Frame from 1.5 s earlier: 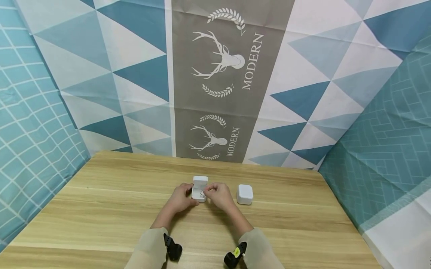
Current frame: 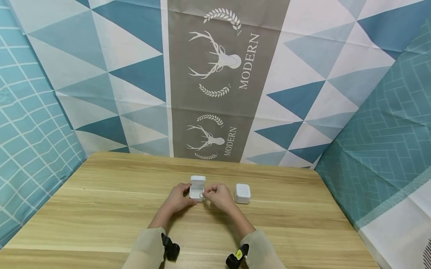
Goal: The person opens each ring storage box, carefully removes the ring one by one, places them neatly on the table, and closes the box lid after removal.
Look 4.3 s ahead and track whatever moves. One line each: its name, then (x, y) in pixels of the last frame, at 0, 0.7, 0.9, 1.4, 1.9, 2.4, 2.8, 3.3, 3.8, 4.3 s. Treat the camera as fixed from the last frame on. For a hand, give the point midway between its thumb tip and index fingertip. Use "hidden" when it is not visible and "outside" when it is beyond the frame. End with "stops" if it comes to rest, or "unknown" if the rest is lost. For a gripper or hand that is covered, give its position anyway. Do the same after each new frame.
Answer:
silver ring: (202, 195) (201, 196) (201, 197) (201, 199) (200, 201) (199, 203) (198, 205) (197, 207) (196, 209) (195, 210)
right hand: (199, 196) (199, 198) (199, 199) (198, 200) (198, 202) (196, 204) (195, 206) (195, 208) (194, 210) (192, 211)

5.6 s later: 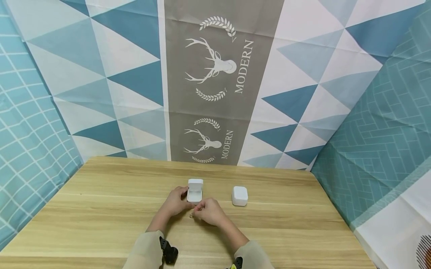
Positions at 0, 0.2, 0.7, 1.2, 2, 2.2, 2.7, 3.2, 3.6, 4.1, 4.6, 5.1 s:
right hand: (188, 217) (188, 217) (188, 217) (188, 219) (188, 218) (189, 215) (193, 205) (199, 195) (199, 189) (199, 186) (197, 182) (197, 180)

